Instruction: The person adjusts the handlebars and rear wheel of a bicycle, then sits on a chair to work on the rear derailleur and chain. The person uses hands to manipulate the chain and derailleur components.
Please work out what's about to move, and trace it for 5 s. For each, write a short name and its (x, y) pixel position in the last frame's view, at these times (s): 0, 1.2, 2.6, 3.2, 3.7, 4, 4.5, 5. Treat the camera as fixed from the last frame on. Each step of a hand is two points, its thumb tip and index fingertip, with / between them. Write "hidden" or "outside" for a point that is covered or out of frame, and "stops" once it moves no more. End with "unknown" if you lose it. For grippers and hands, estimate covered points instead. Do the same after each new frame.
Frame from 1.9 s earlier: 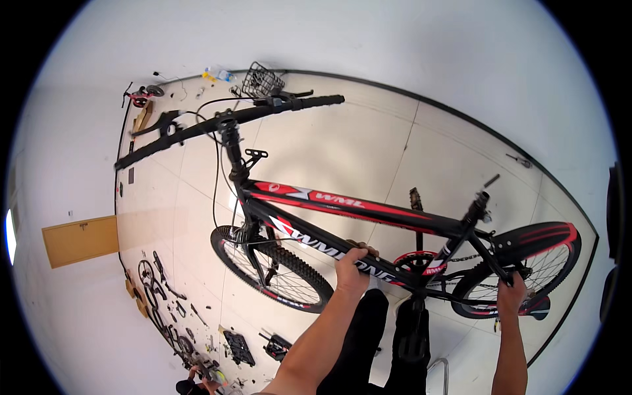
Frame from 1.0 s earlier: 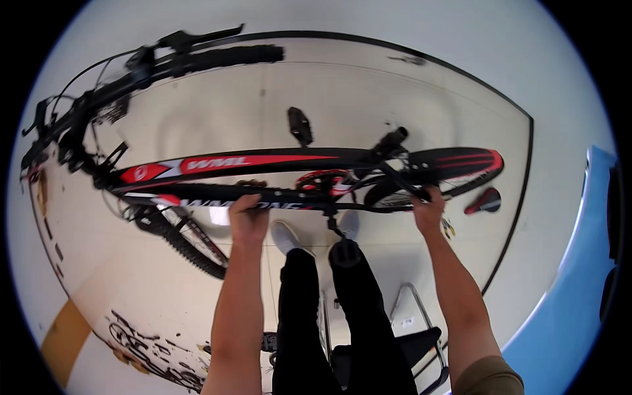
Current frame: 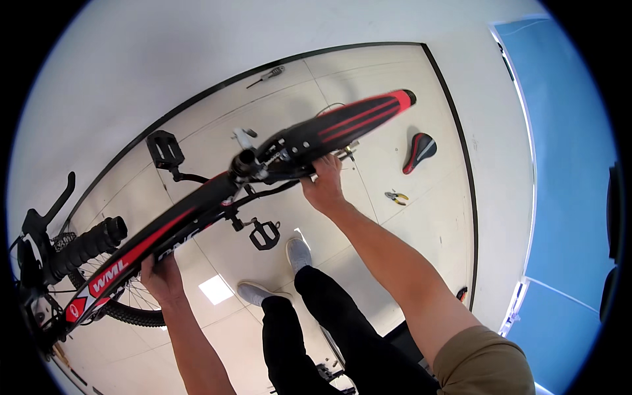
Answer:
black and red mountain bike: (197, 209) (208, 284) (174, 243) (165, 243) (156, 238) (92, 255) (86, 313) (78, 315)
right hand: (305, 176)/(304, 163) (309, 203)/(308, 187) (323, 201)/(324, 186) (316, 198)/(312, 181) (326, 202)/(330, 180) (363, 264)/(359, 246) (441, 300)/(436, 287) (435, 326)/(424, 306)

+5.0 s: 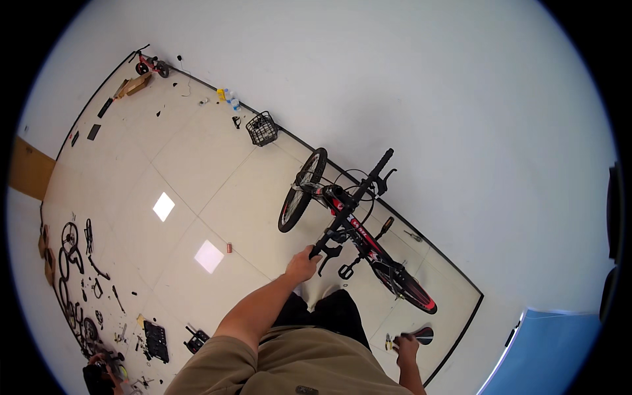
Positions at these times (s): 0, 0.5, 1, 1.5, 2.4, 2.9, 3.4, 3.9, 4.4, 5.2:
black and red mountain bike: (360, 237) (367, 232) (365, 220) (351, 224) (357, 199) (363, 200) (355, 184) (375, 201) (394, 222) (396, 231)
left hand: (320, 256)/(314, 248) (317, 266)/(310, 258) (278, 209)/(276, 209) (325, 174)/(312, 178) (297, 169)/(298, 171) (301, 161)/(302, 169) (286, 164)/(287, 175) (334, 230)/(329, 230) (345, 233)/(340, 232) (340, 222)/(330, 221)
right hand: (399, 337)/(400, 333) (331, 219)/(337, 220) (342, 214)/(347, 214) (331, 231)/(338, 230) (359, 196)/(364, 194) (362, 191)/(368, 190) (355, 188)/(361, 189) (350, 184)/(356, 189) (373, 228)/(387, 221) (322, 379)/(322, 377)

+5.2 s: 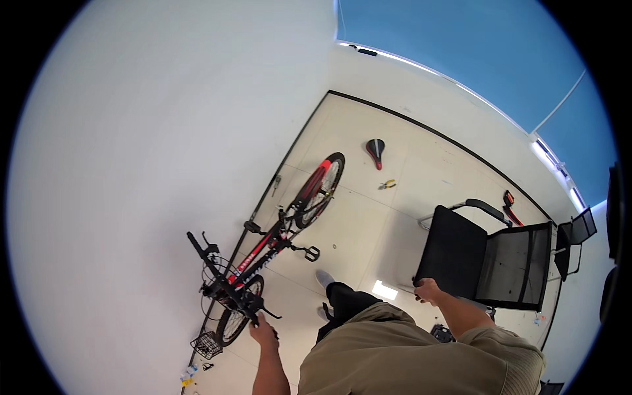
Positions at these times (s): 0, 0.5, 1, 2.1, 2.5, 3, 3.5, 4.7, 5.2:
black and red mountain bike: (259, 252) (264, 254) (259, 273) (266, 283) (270, 275) (280, 281) (284, 275) (269, 248) (270, 241)
black office chair with chrome legs: (474, 260) (474, 260) (474, 260) (474, 260) (460, 250) (427, 244) (399, 218) (411, 197) (411, 197)
left hand: (260, 312)/(261, 318) (255, 320)/(259, 323) (260, 340)/(259, 344) (264, 351)/(264, 353) (263, 352)/(261, 354) (270, 348)/(269, 354) (275, 347)/(275, 352) (253, 331)/(243, 334) (248, 324)/(239, 327)
right hand: (417, 290)/(417, 288) (422, 263)/(422, 263) (419, 254)/(420, 254) (427, 260)/(430, 253) (422, 261)/(422, 262) (388, 262)/(389, 265) (359, 229)/(360, 229) (308, 219)/(300, 216) (305, 222)/(294, 213)

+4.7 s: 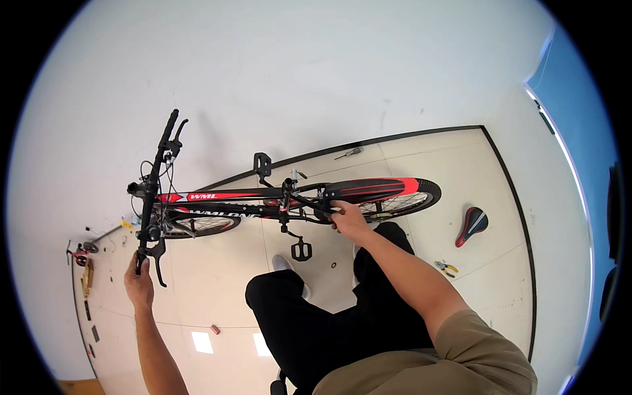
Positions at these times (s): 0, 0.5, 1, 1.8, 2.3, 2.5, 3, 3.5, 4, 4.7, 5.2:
black and red mountain bike: (252, 200) (267, 194) (257, 196) (250, 195) (258, 195) (265, 191) (250, 195) (255, 196) (255, 196) (253, 197) (261, 197)
left hand: (147, 260)/(139, 251) (152, 248)/(144, 240) (148, 252)/(142, 246) (148, 250)/(141, 242) (150, 250)/(143, 241) (156, 242)/(149, 234) (148, 253)/(141, 245) (150, 249)/(144, 241) (152, 250)/(146, 244) (149, 252)/(141, 245) (156, 260)/(145, 249)
right hand: (337, 216)/(335, 203) (333, 215)/(334, 192) (355, 201)/(357, 199) (372, 189)/(373, 192) (374, 193)/(377, 196) (387, 190)/(390, 193) (378, 186)/(379, 188) (375, 187)/(377, 188) (371, 203)/(372, 204) (348, 211)/(348, 207) (328, 206)/(330, 197)

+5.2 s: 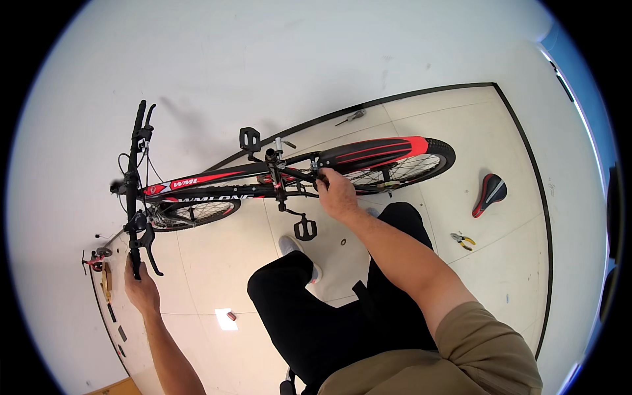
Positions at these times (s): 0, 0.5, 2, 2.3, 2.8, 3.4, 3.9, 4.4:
black and red mountain bike: (239, 181) (232, 186) (244, 191) (248, 190) (245, 189) (254, 186) (248, 187) (246, 185)
left hand: (140, 264)/(129, 254) (147, 274)/(133, 267) (309, 177)/(311, 181) (309, 177)/(311, 177) (308, 175)/(309, 179) (313, 173)/(315, 172) stops
right hand: (318, 182)/(320, 171) (314, 183)/(315, 181) (315, 196)/(319, 179) (316, 194)/(317, 178) (315, 194)/(315, 178) (322, 190)/(320, 174) stops

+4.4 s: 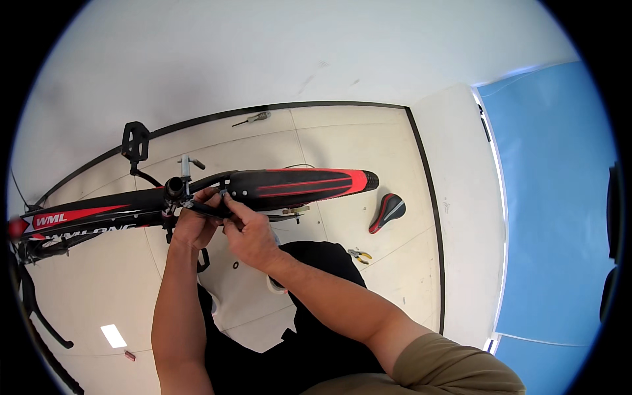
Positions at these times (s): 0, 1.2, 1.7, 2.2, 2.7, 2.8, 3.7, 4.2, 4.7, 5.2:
black and red mountain bike: (123, 210) (115, 208) (91, 240) (127, 226) (122, 197) (114, 187) (120, 190) (109, 188) (99, 218) (112, 246)
right hand: (229, 220)/(226, 195) (239, 224)/(232, 195) (234, 237)/(224, 203) (413, 253)/(411, 236) (435, 296)/(430, 277) (436, 291)/(433, 273) (419, 299)/(417, 284) (421, 320)/(418, 304) (404, 349)/(403, 335) (392, 367)/(393, 355)

